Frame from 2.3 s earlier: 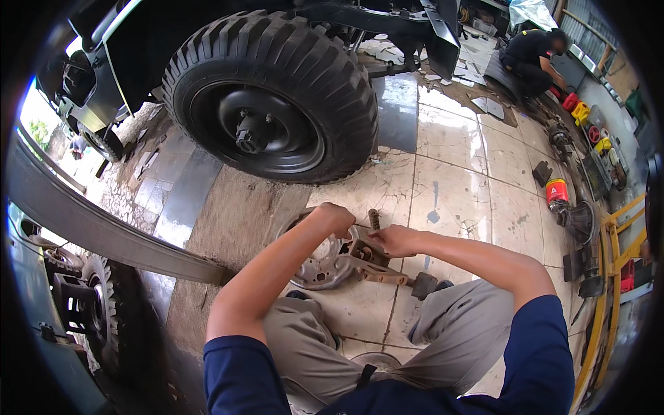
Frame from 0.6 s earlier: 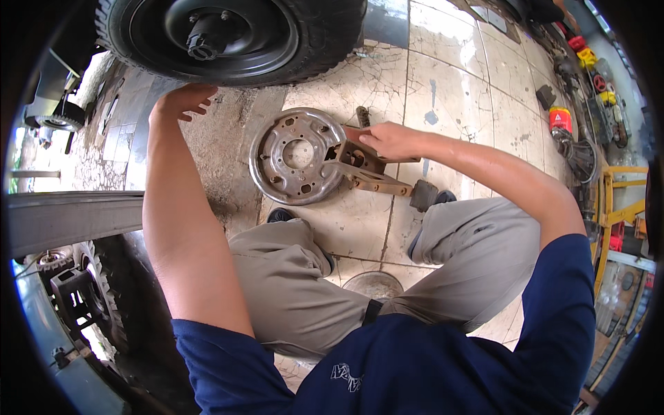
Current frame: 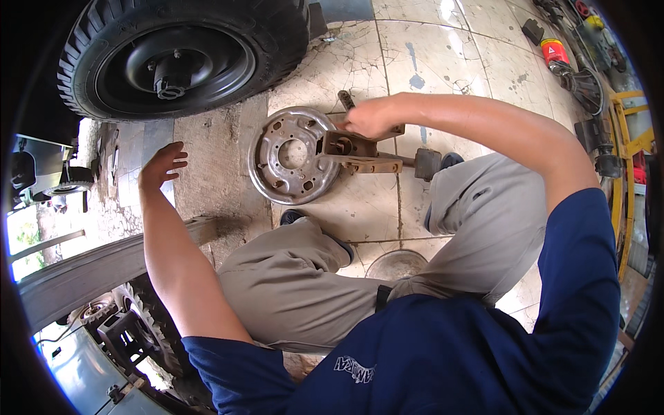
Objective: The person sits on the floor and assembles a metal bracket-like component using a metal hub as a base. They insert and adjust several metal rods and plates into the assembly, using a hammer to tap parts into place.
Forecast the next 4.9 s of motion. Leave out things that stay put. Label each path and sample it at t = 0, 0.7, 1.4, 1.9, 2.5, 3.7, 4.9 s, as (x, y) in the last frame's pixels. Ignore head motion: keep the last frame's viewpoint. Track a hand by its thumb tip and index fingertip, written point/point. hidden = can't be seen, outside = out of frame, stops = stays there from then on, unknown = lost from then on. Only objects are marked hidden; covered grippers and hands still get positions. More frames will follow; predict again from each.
small reddish-brown piece of sandpaper: (343, 128) hidden hidden (365, 131) (358, 127) (346, 118) (346, 118)
left hand: (179, 142)/(180, 143) (185, 138)/(187, 139) (177, 137)/(179, 139) (189, 118)/(187, 117) (187, 115)/(185, 116) (191, 109)/(195, 106) (191, 115)/(186, 117)
right hand: (353, 131)/(364, 132) (360, 136)/(368, 134) (375, 137)/(378, 136) (373, 132)/(383, 129) (366, 134)/(382, 128) (353, 126)/(366, 124) (349, 122)/(368, 122)

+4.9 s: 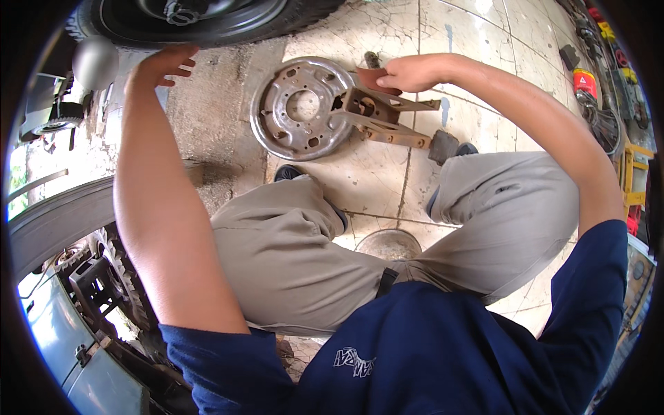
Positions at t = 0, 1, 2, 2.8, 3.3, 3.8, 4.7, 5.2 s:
small reddish-brown piece of sandpaper: (375, 79) (368, 91) (352, 90) (362, 89) (375, 90) (358, 76) (378, 49) (410, 50)
left hand: (198, 47)/(192, 51) (195, 67)/(194, 70) (191, 61)/(188, 64) (191, 60)/(189, 62) (194, 58)/(191, 61) (195, 72)/(190, 67) (364, 122)/(343, 113) (421, 154)/(437, 133)
right hand: (378, 84)/(397, 90) (384, 100)/(377, 101) (371, 100)/(362, 95) (373, 100)/(372, 99) (388, 98)/(386, 96) (382, 85)/(369, 79) (401, 56)/(393, 55) (428, 60)/(422, 57)

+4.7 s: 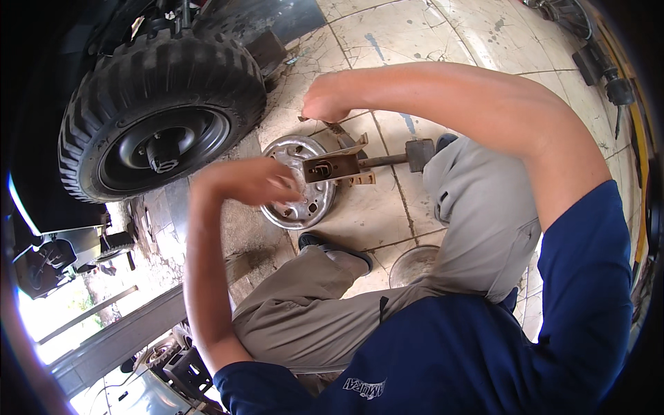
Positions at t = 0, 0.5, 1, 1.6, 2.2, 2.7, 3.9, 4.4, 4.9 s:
rusty metal pedal bracket assembly: (348, 164) (348, 164) (353, 165) (346, 172) (313, 179) (276, 172) (374, 135) (361, 147) (353, 148)
small reddish-brown piece of sandpaper: (303, 118) (329, 99) (331, 100) (343, 70) (353, 50) (345, 61) (354, 58) (359, 74) (362, 83)
left hand: (301, 200)/(296, 192) (412, 168)/(415, 141) (401, 155)/(400, 144) (401, 145)/(400, 140) (338, 128)/(324, 123) (261, 144)/(251, 144) (402, 123)/(393, 114) (418, 107)/(405, 102) (400, 160)/(406, 142)
right hand: (322, 112)/(319, 112) (346, 98)/(345, 96) (345, 100)/(344, 98) (355, 66)/(349, 65) (365, 47)/(363, 46) (357, 60)/(355, 58) (370, 59)/(369, 58) (370, 73)/(370, 71) (373, 82)/(373, 81)

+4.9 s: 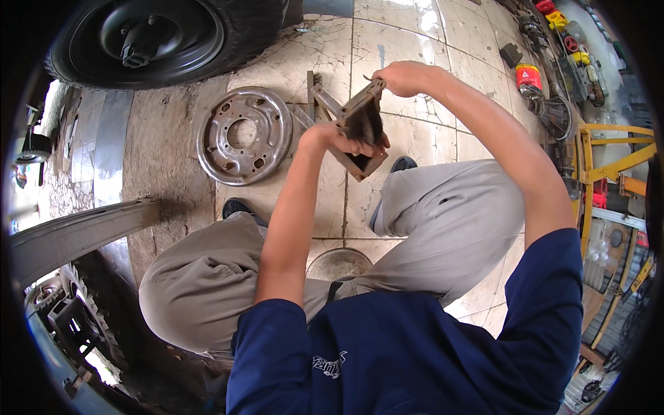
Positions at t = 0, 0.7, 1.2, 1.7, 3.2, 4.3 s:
rusty metal pedal bracket assembly: (356, 124) (344, 117) (319, 101) (325, 104) (302, 124) (290, 134)
small reddish-brown piece of sandpaper: (369, 79) (358, 84) (350, 88) (358, 88) (347, 110) (264, 107)
left hand: (375, 158)/(385, 145) (363, 137)/(352, 126) (327, 111)/(320, 97) (323, 132)/(312, 113) (296, 113)/(305, 115) (239, 150)/(239, 131)
right hand: (381, 83)/(379, 83) (375, 98)/(370, 97) (364, 92)/(355, 92) (372, 96)/(360, 95) (368, 113)/(349, 105) (279, 110)/(258, 106)

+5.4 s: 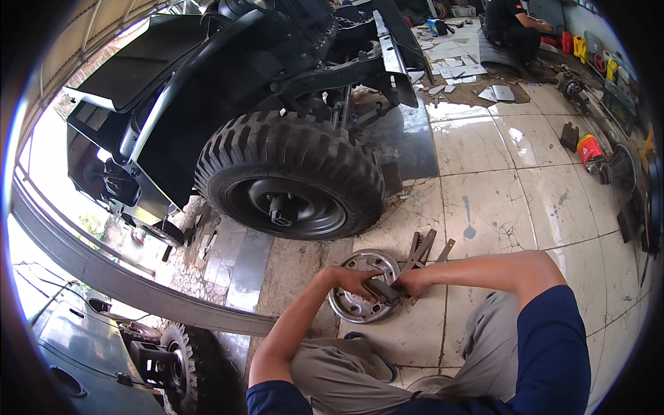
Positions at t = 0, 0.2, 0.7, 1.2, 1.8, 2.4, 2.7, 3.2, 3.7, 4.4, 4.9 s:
right hand: (403, 297)/(390, 294) (405, 293)/(391, 293) (407, 291)/(399, 292) (407, 292)/(395, 293) (405, 295)/(397, 295) (402, 295)/(396, 293) (412, 293)/(402, 294) (407, 294)/(403, 294) (419, 291)/(404, 291) (422, 298)/(407, 288) (418, 306)/(398, 287)

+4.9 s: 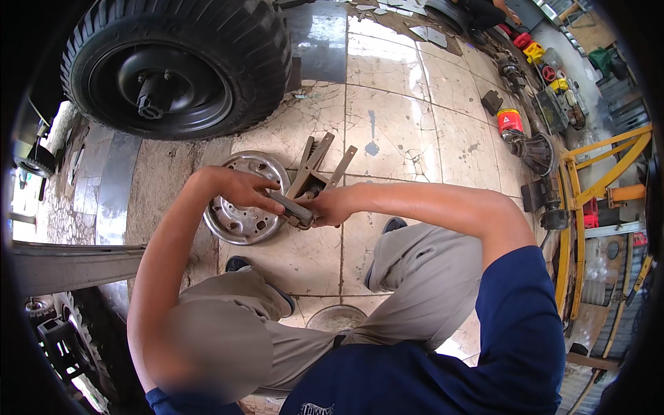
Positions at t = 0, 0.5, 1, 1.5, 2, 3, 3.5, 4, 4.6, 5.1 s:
small reddish-brown piece of sandpaper: (303, 201) (302, 202) (297, 195) (292, 187) hidden hidden (286, 187) (293, 192) (301, 198) (300, 198)
right hand: (319, 227)/(292, 201) (319, 210)/(311, 206) (309, 216)/(298, 205) (311, 192)/(292, 188) (312, 214)/(294, 209) (309, 205)/(290, 202) (303, 197)/(288, 190) (311, 210)/(300, 209) (314, 210)/(310, 206) (312, 208)/(305, 204)

